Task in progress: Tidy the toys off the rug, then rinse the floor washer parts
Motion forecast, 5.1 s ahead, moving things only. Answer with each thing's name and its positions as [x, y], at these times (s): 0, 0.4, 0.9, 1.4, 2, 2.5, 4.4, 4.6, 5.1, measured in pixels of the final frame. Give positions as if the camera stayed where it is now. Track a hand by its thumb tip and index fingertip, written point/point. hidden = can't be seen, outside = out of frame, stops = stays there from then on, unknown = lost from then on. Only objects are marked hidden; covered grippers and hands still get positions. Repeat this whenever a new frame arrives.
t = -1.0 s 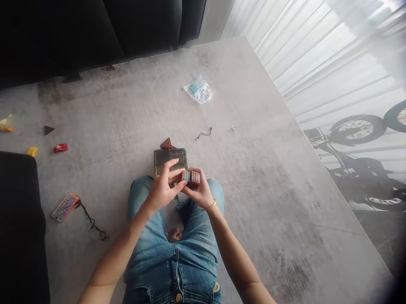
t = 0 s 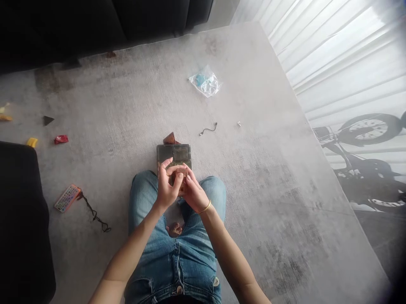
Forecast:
stack of red-brown rectangular magnetic tiles: [178, 178] [184, 184] [179, 189] [182, 222] [187, 193] [191, 197] [182, 144] stops
stack of dark green triangle tiles: [175, 189] [175, 189] [175, 189] [175, 189] [172, 184] [176, 200] hidden [168, 124] [163, 144]
left hand: [180, 174]/[172, 160] [195, 202]/[181, 168] [185, 200]/[182, 175] [184, 237]/[186, 209] [180, 184]/[167, 180] [176, 202]/[178, 201] unknown
right hand: [185, 175]/[180, 164] [190, 173]/[180, 167] [187, 183]/[181, 171] [175, 226]/[176, 204] [182, 192]/[186, 189] [188, 197]/[191, 192] [177, 136]/[181, 138] [186, 134]/[185, 135] [190, 141]/[188, 141]

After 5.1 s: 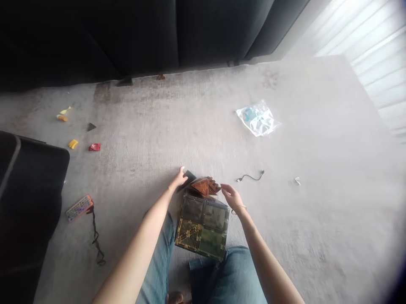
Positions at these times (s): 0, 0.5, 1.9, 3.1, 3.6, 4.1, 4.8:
tall green triangle tile: [125, 82] [125, 82] [125, 82] [120, 118] [121, 118] [121, 118] [156, 149]
tan triangle tile: [160, 77] [160, 77] [160, 77] [143, 114] [145, 119] [142, 118] hidden
small dark triangle tile: [91, 127] [91, 127] [91, 127] [91, 127] [103, 126] hidden hidden
left hand: [189, 178]/[186, 166] [157, 153]/[154, 146] [148, 141]/[143, 133] [148, 140]/[145, 134] unknown
right hand: [222, 188]/[219, 186] [178, 148]/[175, 143] [145, 84]/[147, 81] [127, 125]/[124, 116] [105, 126]/[103, 128] [139, 122]/[138, 123] [166, 156]/[164, 154]

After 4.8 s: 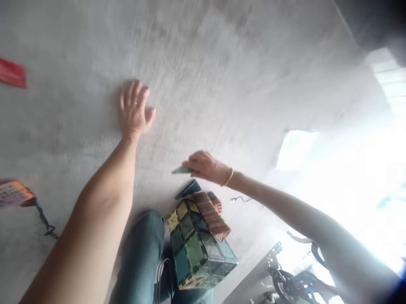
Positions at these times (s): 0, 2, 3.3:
tall green triangle tile: [183, 170] [241, 273] hidden
left hand: [155, 109]/[148, 88] [171, 217]/[169, 203] unknown
right hand: [187, 171]/[182, 162] [212, 233]/[212, 230] outside

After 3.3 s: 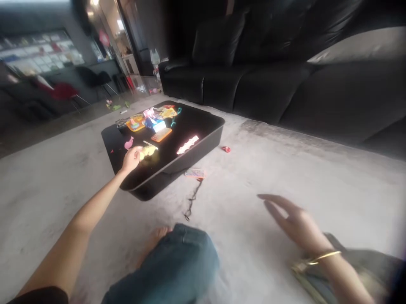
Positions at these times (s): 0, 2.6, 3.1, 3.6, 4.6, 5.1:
orange toy keyboard with black cord: [194, 174] [178, 135] [159, 136] [159, 136] hidden hidden
small orange window tile: hidden hidden hidden [193, 137] outside outside
right hand: [267, 206]/[260, 201] [188, 135]/[188, 131] [174, 125]/[166, 122] [192, 133]/[192, 131] outside outside

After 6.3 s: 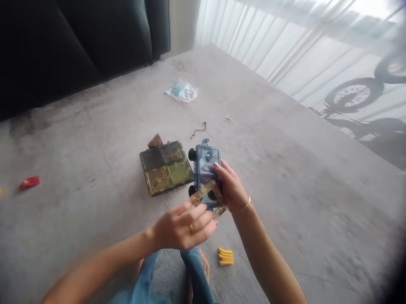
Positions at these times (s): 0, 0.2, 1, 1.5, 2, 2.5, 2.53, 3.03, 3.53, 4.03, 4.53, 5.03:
blue toy car base: [207, 173] [216, 171] [193, 165] stops
tan square frame tile: [208, 201] [219, 215] [144, 179] [164, 202] [158, 179] [158, 179] [158, 179] [158, 179] [158, 179] hidden hidden hidden
yellow toy fries: [225, 256] [225, 256] [225, 256] [225, 256] [225, 256] [222, 254] [222, 254] [208, 232] [110, 131] [152, 136] stops
small white plastic piece: [228, 117] [228, 117] [228, 117] [228, 117] [228, 117] [228, 117] [228, 117] [228, 117] [228, 117] [228, 117] [207, 118] [207, 118]
short black cable: [199, 130] [199, 130] [199, 130] [199, 130] [199, 130] [199, 130] [199, 130] [199, 130] [199, 130] [199, 130] [199, 130] [209, 129]
left hand: [207, 224]/[211, 224] [213, 232]/[219, 230] [137, 181]/[130, 173] [156, 214]/[148, 192] [155, 196]/[139, 170] [155, 197]/[142, 171] [155, 197]/[142, 171] [175, 222]/[168, 203] [141, 153]/[145, 139] [151, 137]/[153, 130] stops
right hand: [211, 163]/[207, 159] [217, 162]/[216, 159] [204, 182]/[199, 177] [174, 209]/[172, 195] [172, 196]/[172, 182] [217, 257]/[224, 246] [217, 259]/[223, 247] [202, 233]/[204, 227] [212, 161]/[211, 155] [226, 124]/[234, 117] [212, 125]/[212, 125] [207, 120]/[210, 120]

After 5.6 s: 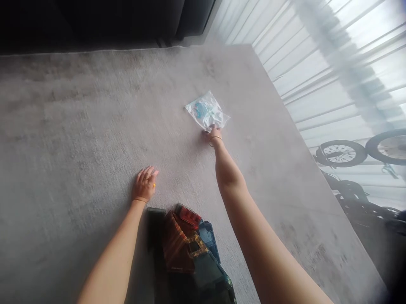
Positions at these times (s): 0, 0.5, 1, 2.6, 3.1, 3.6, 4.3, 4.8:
short black cable: [211, 140] [220, 149] [235, 179] hidden hidden hidden hidden hidden
clear zip bag with blue pieces: [207, 112] [210, 122] [223, 144] hidden hidden hidden hidden hidden
right hand: [204, 131]/[209, 126] [211, 146]/[216, 137] [232, 161]/[230, 162] unknown

